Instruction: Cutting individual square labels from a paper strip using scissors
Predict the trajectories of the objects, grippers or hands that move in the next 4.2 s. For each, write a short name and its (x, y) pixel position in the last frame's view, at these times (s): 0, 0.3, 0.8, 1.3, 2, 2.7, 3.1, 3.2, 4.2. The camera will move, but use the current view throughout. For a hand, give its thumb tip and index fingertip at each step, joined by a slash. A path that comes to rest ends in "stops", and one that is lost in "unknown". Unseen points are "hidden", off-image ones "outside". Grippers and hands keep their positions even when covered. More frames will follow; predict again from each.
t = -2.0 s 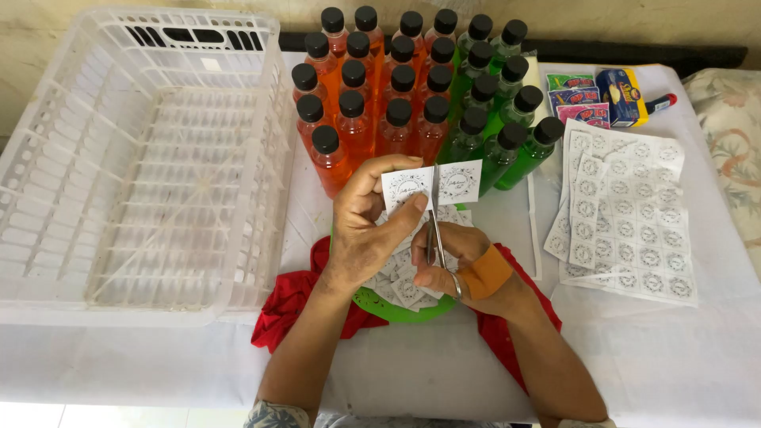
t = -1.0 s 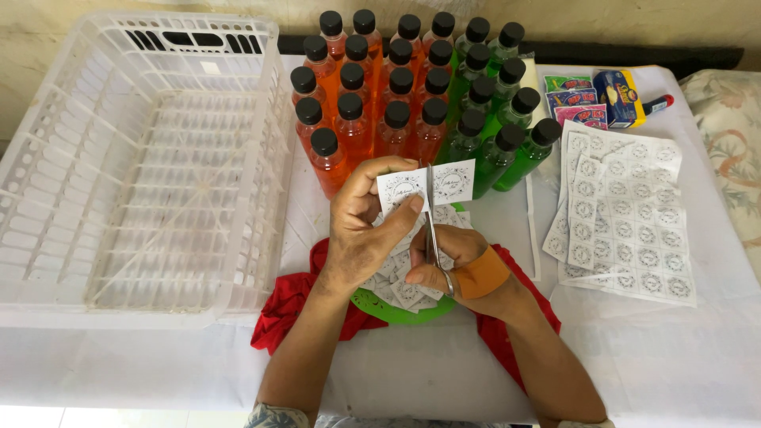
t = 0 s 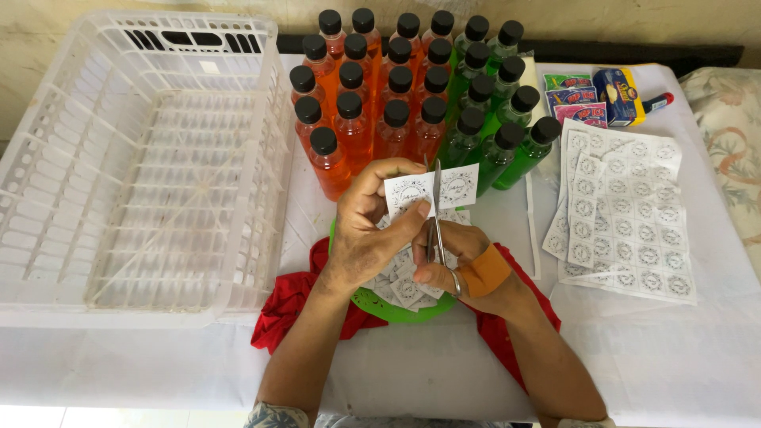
metal scissors: (436, 229) (436, 229) (441, 228) (441, 228) (440, 227) (444, 226) (444, 225) (442, 225) (455, 213)
short white label piece: (428, 190) (428, 190) (433, 196) (432, 195) (431, 195) (434, 200) (420, 202) (418, 202) (410, 197)
right hand: (417, 266)/(409, 253) (414, 272)/(407, 250) (412, 278)/(410, 249) (416, 273)/(412, 251) (415, 272)/(413, 253) (418, 271)/(417, 255) (420, 270)/(414, 246) (419, 270)/(415, 248) (455, 240)/(446, 246)

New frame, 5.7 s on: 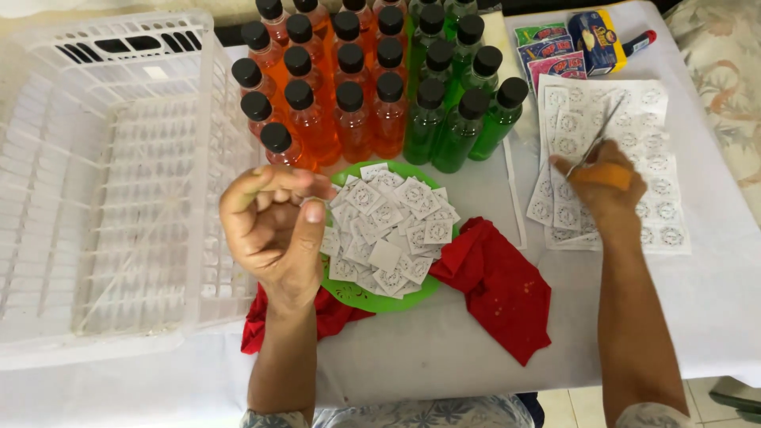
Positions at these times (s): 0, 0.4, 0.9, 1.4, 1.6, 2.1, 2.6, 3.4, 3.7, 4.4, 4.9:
metal scissors: (597, 138) (605, 142) (681, 137) (695, 137) (680, 141) (535, 168) (460, 158) (553, 176) (515, 160) (469, 174) (407, 202)
long white label strip: (567, 166) (570, 163) (603, 146) (569, 143) (524, 163) (396, 215) (280, 164) (293, 195) (300, 195) (269, 190) (276, 193)
long white label strip: hidden hidden (566, 118) (506, 105) (469, 153) (304, 151) (328, 179) (367, 225) stops
left hand: (313, 204)/(270, 177) (322, 207)/(293, 183) (373, 207)/(367, 183) (401, 207)/(406, 180) (425, 218)/(436, 186) (403, 192)/(396, 171) (258, 149)/(265, 159) (363, 194)/(360, 156) (366, 184)/(366, 172) (355, 169)/(353, 160) (373, 183)/(369, 182)
right hand: (552, 156)/(589, 163) (566, 168)/(592, 165) (618, 140)/(645, 138) (598, 135)/(625, 138) (556, 160)/(581, 156) (433, 194)/(456, 175) (425, 177)/(432, 165) (435, 187)/(461, 163) (421, 189)/(442, 164) (417, 200)/(432, 169) (390, 265)/(387, 233)

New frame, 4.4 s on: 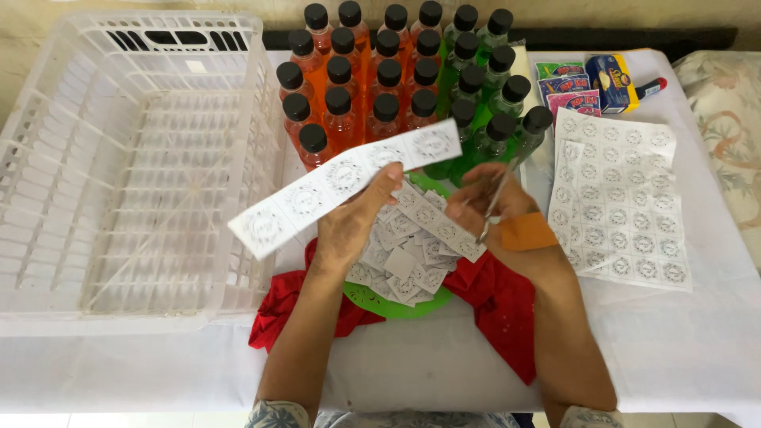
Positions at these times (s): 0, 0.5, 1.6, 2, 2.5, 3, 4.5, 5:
metal scissors: (499, 190) (438, 210) (439, 214) (437, 212) (433, 211) (431, 209) (430, 207) (435, 211)
long white label strip: (345, 178) (358, 180) (361, 190) (363, 190) (360, 186) (357, 185) (356, 187) (364, 191)
left hand: (398, 173)/(393, 165) (414, 188)/(406, 187) (415, 187)/(402, 196) (415, 185)/(402, 194) (411, 183)/(403, 165) (414, 186)/(402, 145) (409, 185)/(406, 145) (419, 192)/(413, 147)
right hand: (448, 209)/(463, 182) (417, 269)/(414, 239) (422, 271)/(412, 236) (419, 267)/(414, 236) (413, 261)/(415, 243) (412, 257)/(414, 249) (417, 265)/(411, 247) (418, 268)/(413, 250)

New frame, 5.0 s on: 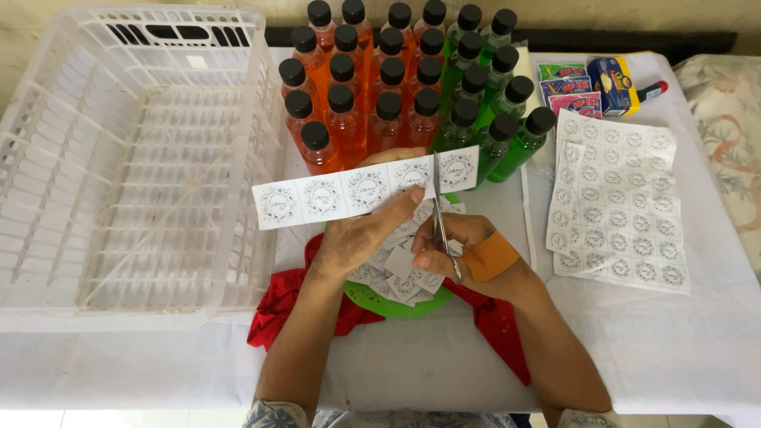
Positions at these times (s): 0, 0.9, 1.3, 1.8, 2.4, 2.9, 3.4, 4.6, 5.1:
left hand: (423, 191)/(417, 146) (415, 189)/(412, 148) (418, 183)/(413, 141) (417, 186)/(415, 142) (421, 198)/(421, 156) (424, 193)/(423, 152) (424, 193)/(421, 151) (431, 200)/(434, 158) (432, 203)/(432, 162)
right hand: (420, 267)/(415, 250) (414, 256)/(420, 255) (415, 255)/(421, 256) (416, 264)/(417, 248) (435, 263)/(414, 241) (427, 259)/(411, 234) (422, 256)/(416, 242) (432, 254)/(419, 247) (435, 246)/(413, 235)

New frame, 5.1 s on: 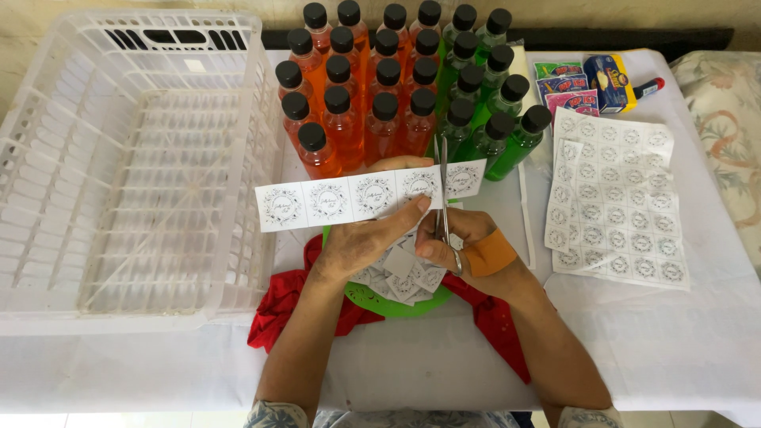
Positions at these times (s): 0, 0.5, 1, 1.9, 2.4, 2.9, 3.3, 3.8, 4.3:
metal scissors: (445, 204) (443, 202) (463, 196) (463, 204) (428, 218) stops
long white label strip: (372, 195) (371, 195) (349, 198) (356, 176) (374, 187) stops
left hand: (427, 202)/(426, 162) (424, 203)/(424, 161) (423, 205)/(421, 167) (392, 182)/(383, 135) (407, 190)/(401, 146) stops
right hand: (431, 246)/(410, 235) (435, 248)/(414, 240) (421, 247)/(416, 226) (427, 262)/(427, 235) (412, 281)/(406, 248) (414, 274)/(407, 246) (412, 275)/(407, 245) (411, 268)/(407, 255) (409, 264)/(409, 260)

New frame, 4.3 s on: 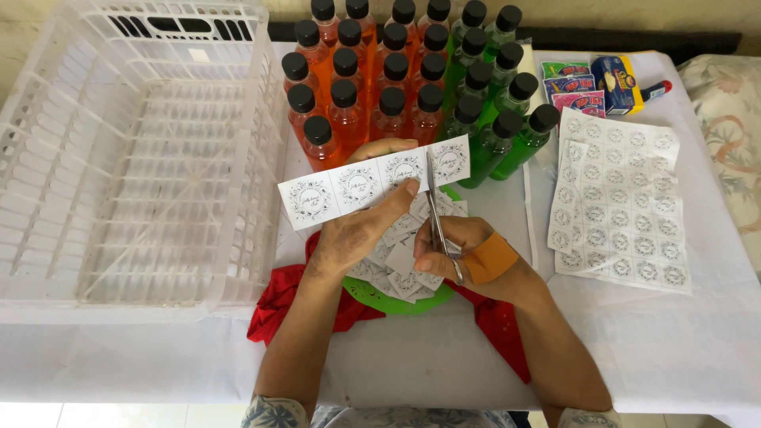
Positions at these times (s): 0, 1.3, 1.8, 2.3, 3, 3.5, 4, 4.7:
long white label strip: (377, 181) (383, 184) (381, 182) (387, 186) (385, 185) (384, 186) (383, 185) (391, 192)
left hand: (412, 182)/(409, 143) (420, 186)/(415, 147) (418, 184)/(415, 146) (424, 188)/(423, 153) (425, 188)/(422, 153) (422, 189)/(420, 155) (421, 186)/(417, 152) (430, 199)/(430, 164)

